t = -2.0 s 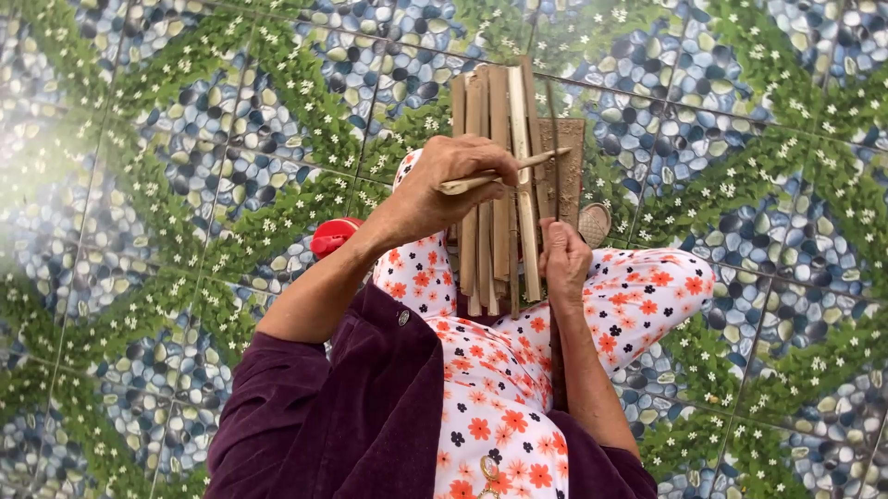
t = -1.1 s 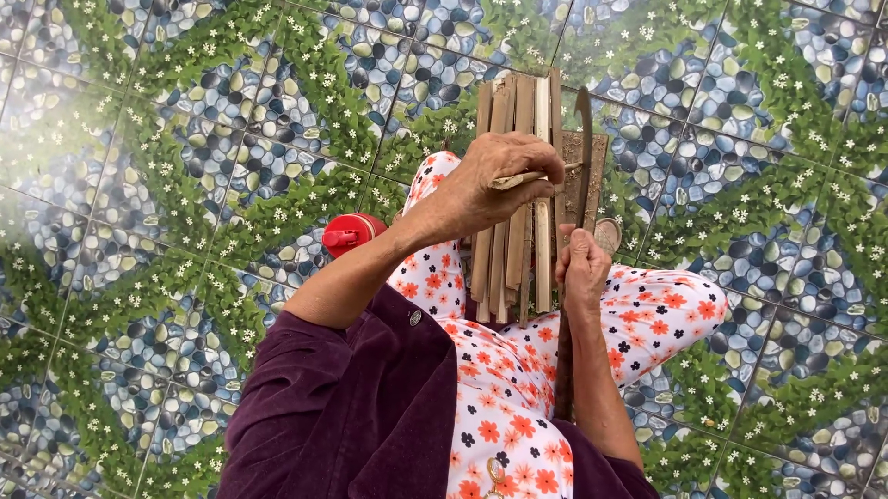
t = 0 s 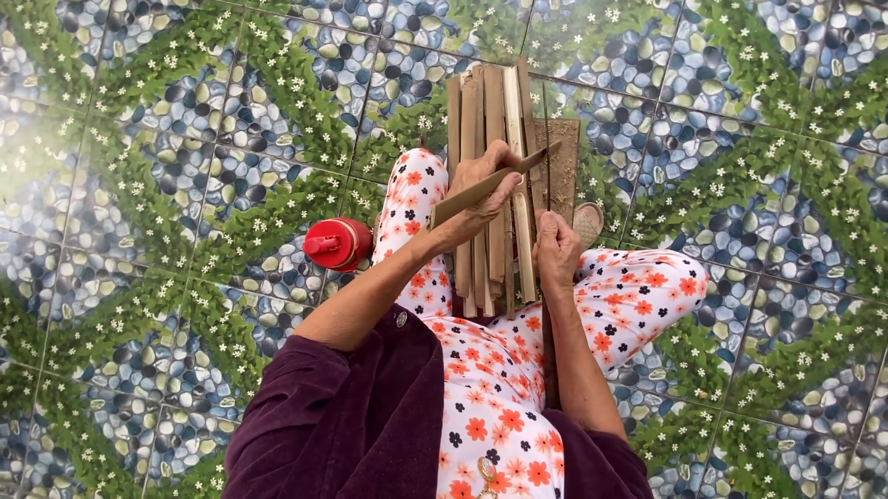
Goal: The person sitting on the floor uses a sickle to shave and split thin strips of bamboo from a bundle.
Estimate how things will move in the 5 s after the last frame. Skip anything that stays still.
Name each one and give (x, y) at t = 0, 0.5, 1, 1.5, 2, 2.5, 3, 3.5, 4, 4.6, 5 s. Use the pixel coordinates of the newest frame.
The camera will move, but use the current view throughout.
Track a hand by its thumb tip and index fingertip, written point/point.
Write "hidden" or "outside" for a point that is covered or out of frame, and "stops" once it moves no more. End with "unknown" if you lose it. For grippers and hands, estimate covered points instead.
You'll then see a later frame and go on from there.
flat bamboo strip: (499, 182) (472, 201) (468, 193) (471, 194) (496, 182) (475, 217) (522, 236) (560, 264) (558, 262) (567, 263) (554, 266)
long-handled curved sickle: (547, 202) (585, 195) (570, 194) (552, 202) (538, 210) (608, 193) (590, 202) (594, 204) (589, 204) (599, 211) (605, 205)
left hand: (519, 173)/(518, 166) (495, 199)/(499, 191) (482, 177)/(489, 173) (497, 171)/(496, 168) (514, 158)/(515, 162) (491, 196)/(493, 197) (545, 216)/(548, 214) (573, 264)/(579, 252) (569, 261)/(582, 249) (575, 261)/(586, 253) (573, 243)/(591, 239)
right hand: (550, 214)/(531, 219) (586, 205)/(567, 202) (574, 208)/(563, 200) (557, 218)/(544, 207) (544, 233)/(530, 222) (609, 206)/(586, 203) (592, 212)/(568, 213) (596, 218)/(577, 212) (586, 214)/(571, 207) (593, 222)/(584, 218) (599, 212)/(586, 204)

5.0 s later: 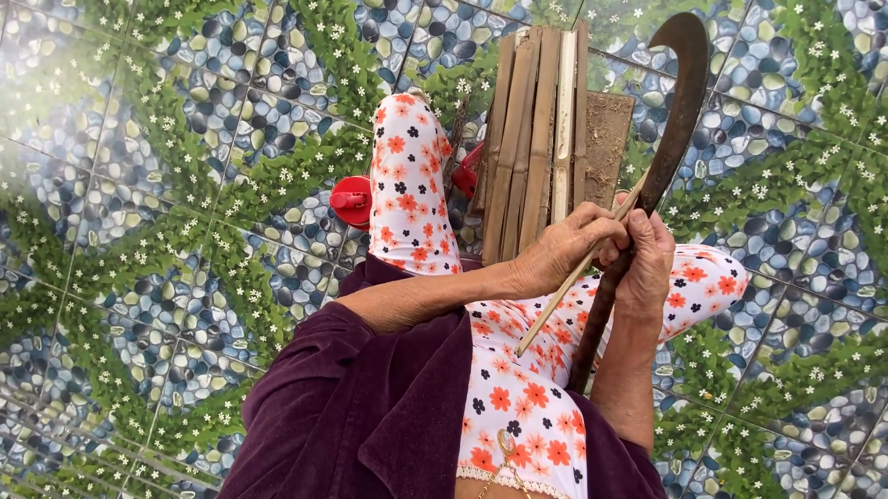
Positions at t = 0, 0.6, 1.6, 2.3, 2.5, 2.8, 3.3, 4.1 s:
flat bamboo strip: (587, 261) (587, 216) (531, 194) (520, 217) (531, 221) (545, 199) (557, 191) (551, 209)
long-handled curved sickle: (647, 202) (618, 206) (573, 214) (626, 205) (638, 205) (584, 208) (580, 214) (616, 206)
left hand: (610, 238)/(629, 236) (576, 234)/(582, 201) (529, 196)/(546, 184) (512, 216)/(537, 208) (525, 223)/(551, 211) (544, 206)/(562, 184) (555, 200)/(573, 186) (551, 219)/(568, 188)
right hand: (639, 210)/(625, 200) (625, 216)/(613, 197) (577, 229)/(580, 215) (636, 216)/(615, 208) (639, 218)/(625, 206) (593, 229)/(580, 216) (581, 237)/(570, 224) (606, 216)/(600, 211)

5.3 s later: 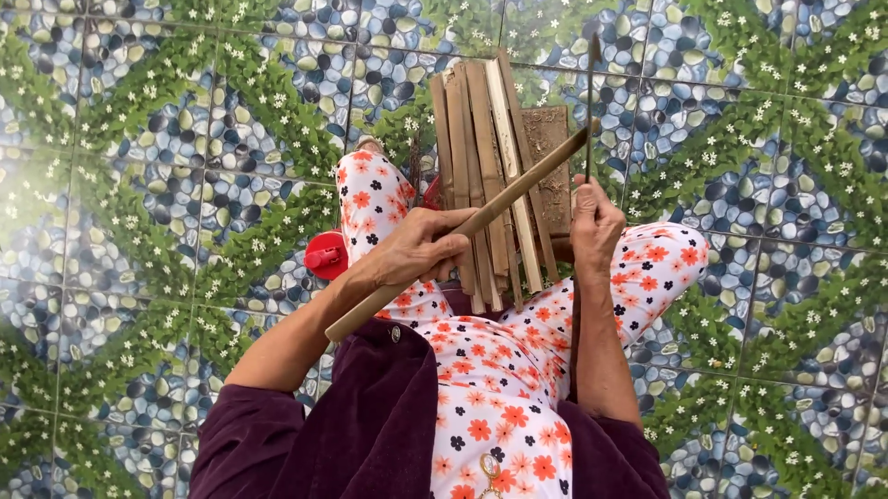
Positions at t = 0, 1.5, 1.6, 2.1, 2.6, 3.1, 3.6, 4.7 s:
flat bamboo strip: (469, 229) (482, 200) (470, 215) (484, 208) (471, 207) (473, 227) (467, 241) (456, 248)
long-handled curved sickle: (587, 175) (515, 219) (547, 193) (526, 215) (504, 223) (541, 204) (576, 184) (561, 184)
left hand: (466, 239)/(486, 210) (478, 220)/(492, 208) (465, 225)/(487, 205) (480, 227)/(496, 195) (469, 226)/(486, 195) (467, 242)/(487, 211) (453, 260)/(473, 232) (443, 272)/(464, 240)
right hand: (586, 188)/(577, 174) (515, 229)/(512, 210) (546, 207)/(543, 195) (526, 225)/(524, 212) (501, 235)/(504, 217) (541, 216)/(546, 203) (579, 195)/(572, 183) (561, 194)/(561, 182)

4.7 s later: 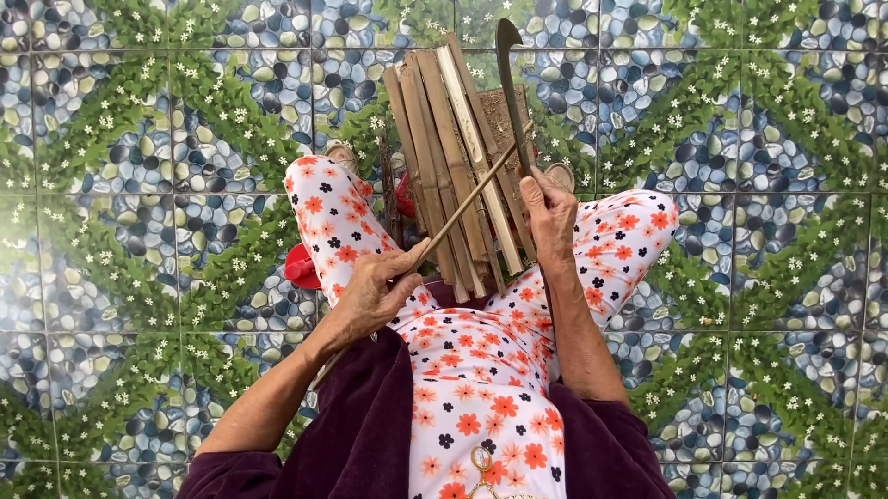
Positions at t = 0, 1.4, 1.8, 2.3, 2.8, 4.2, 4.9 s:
flat bamboo strip: (427, 249) (464, 205) (444, 247) (447, 239) (452, 195) (435, 227) (433, 232)
long-handled curved sickle: (527, 169) (489, 228) (576, 161) (542, 187) (492, 224) (513, 201) (538, 186)
left hand: (418, 276)/(434, 241) (454, 219)/(470, 202) (428, 262)/(439, 236) (435, 254)/(453, 225) (443, 206)/(454, 180) (424, 240)/(441, 215) (418, 242)/(439, 220)
right hand: (528, 179)/(528, 167) (492, 237)/(488, 220) (575, 170)/(573, 162) (544, 195)/(543, 182) (490, 236)/(491, 215) (516, 213)/(518, 193) (534, 203)/(534, 180)

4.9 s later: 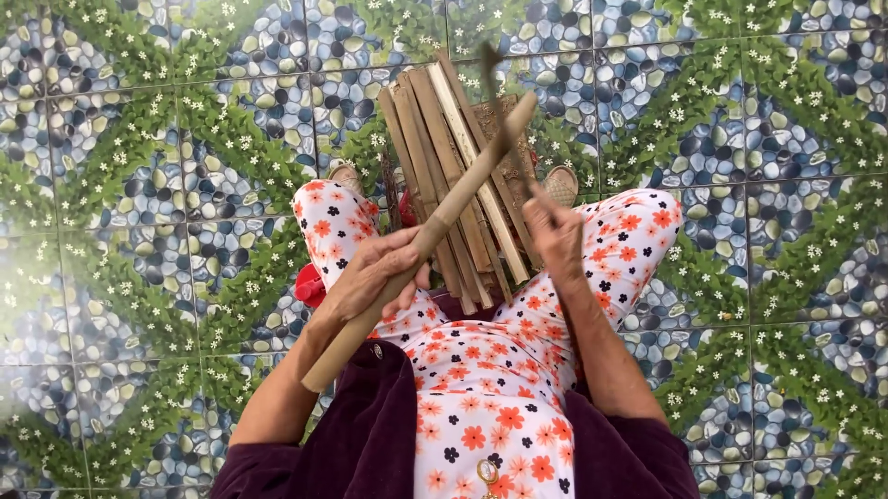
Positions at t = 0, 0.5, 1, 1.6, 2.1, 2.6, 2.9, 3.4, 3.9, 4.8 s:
flat bamboo strip: (426, 240) (433, 217) (427, 226) (448, 251) (435, 241) (435, 216) (430, 244) (431, 241) (443, 224) (432, 245)
long-handled curved sickle: (530, 187) (480, 239) (528, 191) (565, 179) (530, 187) (477, 238) (559, 170) (510, 207) (480, 240) (547, 182)
left hand: (411, 251)/(432, 227) (421, 218)/(439, 203) (414, 234)/(434, 213) (426, 258)/(451, 244) (413, 254)/(439, 238) (420, 220)/(441, 208) (405, 257)/(431, 244) (411, 246)/(439, 231) (424, 234)/(446, 220) (415, 255)/(439, 242)
right hand: (527, 204)/(526, 181) (479, 252)/(477, 229) (529, 211)/(522, 194) (566, 183)/(552, 174) (534, 193)/(523, 188) (474, 250)/(477, 224) (563, 182)/(554, 173) (516, 220)/(516, 202) (480, 254)/(482, 229) (547, 190)/(541, 178)

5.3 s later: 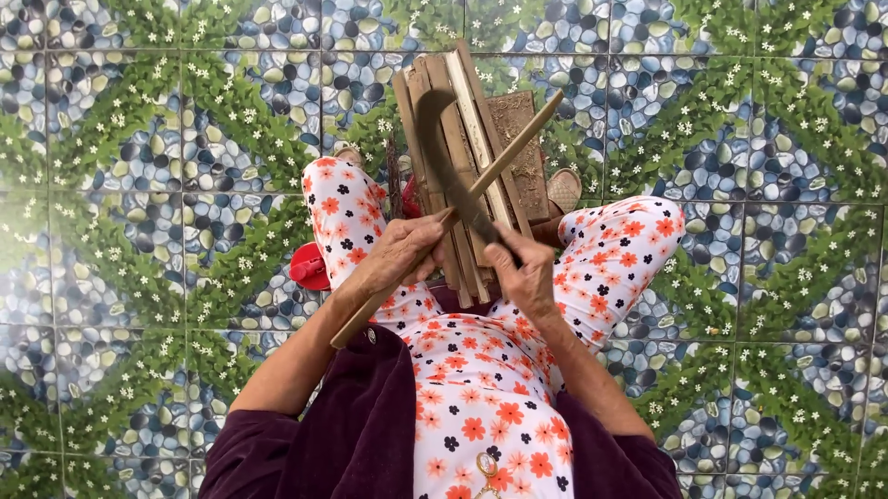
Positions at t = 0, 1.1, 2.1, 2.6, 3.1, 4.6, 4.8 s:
flat bamboo strip: (451, 218) (450, 216) (456, 208) (453, 213) (451, 235) (447, 216) (456, 196)
long-handled curved sickle: (488, 233) (547, 206) (487, 236) (516, 216) (574, 176) (548, 199) (482, 243)
left hand: (429, 233)/(449, 223) (444, 250)/(443, 204) (446, 239)/(449, 219) (440, 244)/(448, 218) (433, 262)/(440, 239) (434, 235)/(441, 205) (443, 229)/(450, 205)
right hand: (488, 241)/(488, 228) (550, 214)/(552, 203) (483, 242)/(484, 225) (519, 226)/(525, 208) (571, 188)/(577, 181) (547, 211)/(555, 197) (474, 251)/(483, 226)

